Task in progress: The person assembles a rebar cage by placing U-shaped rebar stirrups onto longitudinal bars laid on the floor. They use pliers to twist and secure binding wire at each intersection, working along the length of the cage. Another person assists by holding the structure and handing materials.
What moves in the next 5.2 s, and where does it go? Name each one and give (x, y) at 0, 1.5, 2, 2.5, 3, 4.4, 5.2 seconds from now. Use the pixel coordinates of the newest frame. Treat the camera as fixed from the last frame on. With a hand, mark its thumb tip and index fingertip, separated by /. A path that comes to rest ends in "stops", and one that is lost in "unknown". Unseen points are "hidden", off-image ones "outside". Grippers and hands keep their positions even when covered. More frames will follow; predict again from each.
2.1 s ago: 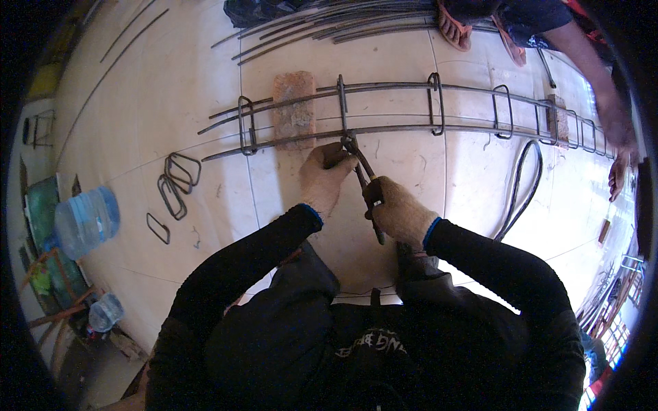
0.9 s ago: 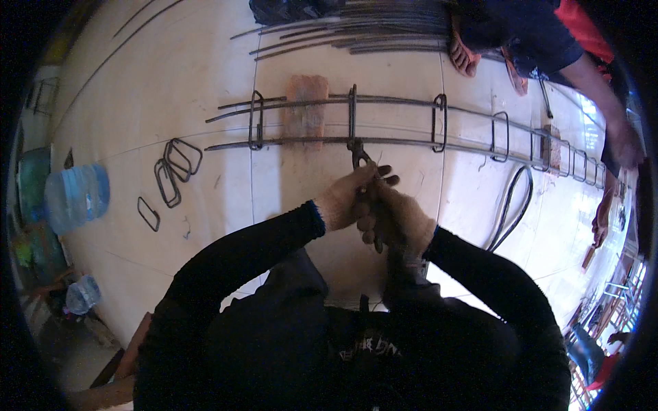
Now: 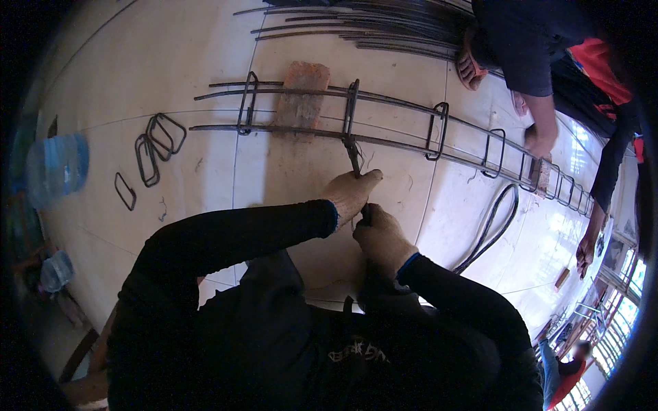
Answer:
thin piece of binding wire: (354, 218) (315, 236) (325, 243) (349, 229) hidden hidden (339, 241)
left hand: (380, 172)/(365, 198) (387, 186)/(376, 204) (386, 180)/(380, 194) (389, 182)/(377, 199) (378, 166)/(377, 183) (388, 169)/(384, 183) (382, 173)/(380, 185)
right hand: (354, 226)/(359, 219) (366, 224)/(366, 220) (363, 239)/(382, 227) (365, 225)/(366, 224) (361, 223)/(376, 207) (366, 224)/(378, 212) (359, 211)/(372, 208)

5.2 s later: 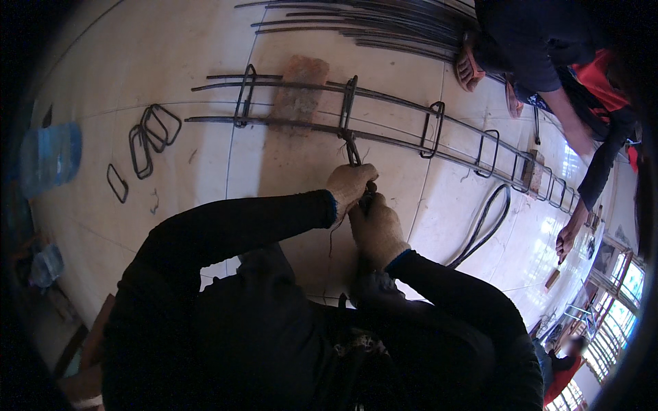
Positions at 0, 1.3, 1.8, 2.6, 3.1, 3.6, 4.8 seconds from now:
black steel pliers: (360, 175) (361, 173) (362, 174) (361, 175) (360, 177) (360, 176) (349, 192)
thin piece of binding wire: (332, 236) (415, 182) (415, 186) (414, 192) (400, 190) (336, 231) (351, 229)
left hand: (377, 169)/(374, 181) (378, 170)/(378, 178) (382, 164)/(374, 181) (379, 163)/(380, 175) (377, 165)/(374, 182) (378, 167)/(378, 179) (359, 188)/(364, 191)
right hand: (353, 207)/(365, 204) (365, 193)/(356, 208) (364, 214)/(368, 212) (361, 229)/(362, 229) (358, 205)/(358, 214) (356, 208)/(352, 214) (363, 218)/(364, 214)

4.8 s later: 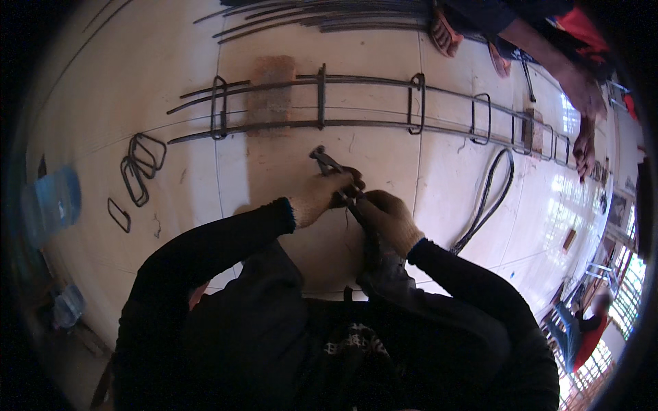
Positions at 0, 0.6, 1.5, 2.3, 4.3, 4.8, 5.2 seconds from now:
black steel pliers: (340, 183) (308, 190) (269, 210) (328, 189) (326, 180) stops
thin piece of binding wire: (347, 221) (379, 219) (423, 217) (420, 201) (409, 179) (401, 197) (386, 185)
left hand: (349, 177)/(357, 179) (310, 176)/(311, 184) (289, 212)/(285, 215) (327, 196)/(334, 176) (375, 139)/(380, 153) (381, 162)/(377, 185) (360, 170)/(356, 166)
right hand: (359, 207)/(361, 202) (318, 249)/(315, 231) (391, 172)/(383, 170) (435, 225)/(450, 206) (424, 200)/(418, 201) (401, 208)/(403, 188) (388, 215)/(383, 201)

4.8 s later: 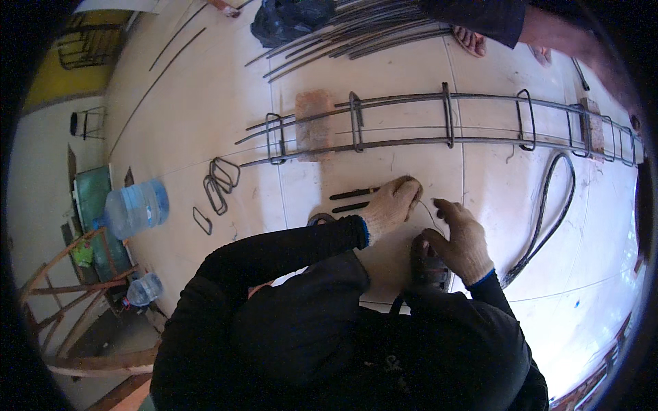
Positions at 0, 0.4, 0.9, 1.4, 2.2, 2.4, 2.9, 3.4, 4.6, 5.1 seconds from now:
thin piece of binding wire: (430, 214) (422, 201) (435, 196) (436, 200) (411, 231) (423, 234) (457, 244) stops
left hand: (415, 178)/(414, 201) (398, 188)/(397, 183) (257, 139)/(267, 110) (264, 125)/(269, 118) (259, 124)/(268, 119) (266, 124)/(271, 121) stops
right hand: (436, 225)/(439, 204) (430, 232)/(425, 217) (440, 222)/(434, 218) (437, 232)/(436, 221) (423, 237)/(429, 230) (366, 188)/(380, 155) (299, 118)/(329, 94) (298, 123)/(316, 100) (333, 117)/(326, 91) (318, 99)/(319, 97)

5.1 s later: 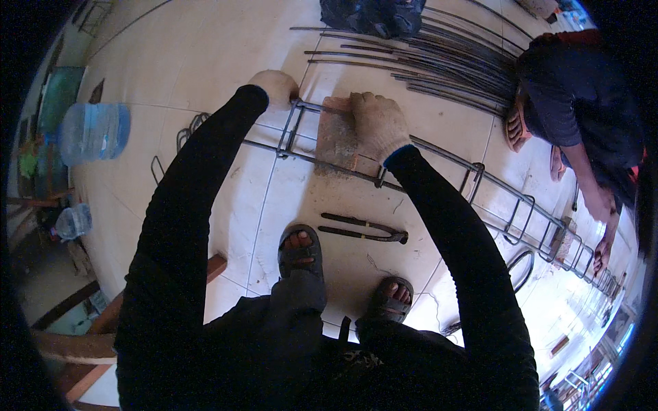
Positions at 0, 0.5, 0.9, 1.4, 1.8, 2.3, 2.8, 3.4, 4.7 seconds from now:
thin piece of binding wire: (432, 299) (432, 299) (428, 284) (423, 264) (418, 248) (428, 251) (409, 251) (411, 259) (448, 207)
left hand: (286, 102)/(287, 97) (285, 111)/(284, 95) (385, 157)/(370, 137) (410, 256)/(404, 238) (405, 242)/(399, 234) (392, 248)/(396, 245) (397, 238)/(420, 220) (399, 257)/(404, 253) (461, 207)/(467, 185)
right hand: (357, 109)/(357, 106) (389, 145)/(390, 134) (383, 276)/(387, 263) (415, 259)/(414, 251) (427, 258)/(427, 248) (441, 258)/(436, 252) (417, 270)/(416, 266) (409, 269)/(405, 263) (441, 213)/(439, 200)

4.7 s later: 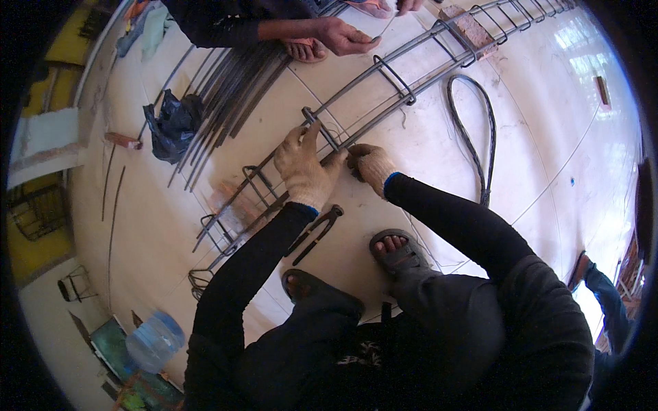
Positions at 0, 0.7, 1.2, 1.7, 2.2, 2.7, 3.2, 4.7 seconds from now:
thin piece of binding wire: (347, 151) (343, 153) (346, 157) (349, 153) (340, 154) (335, 160) (354, 213) (329, 196)
left hand: (336, 146)/(317, 131) (336, 146)/(333, 144) (332, 153)/(327, 154) (337, 146)/(332, 149) (335, 149)/(333, 150) (334, 161)/(334, 152) (340, 161)/(337, 153) (332, 139)/(339, 144)
right hand: (353, 159)/(342, 154) (356, 163)/(358, 166) (357, 178)/(356, 172) (361, 176)/(358, 171) (345, 159)/(342, 163) (340, 169)/(338, 168) (332, 180)/(340, 176) (346, 143)/(346, 138)

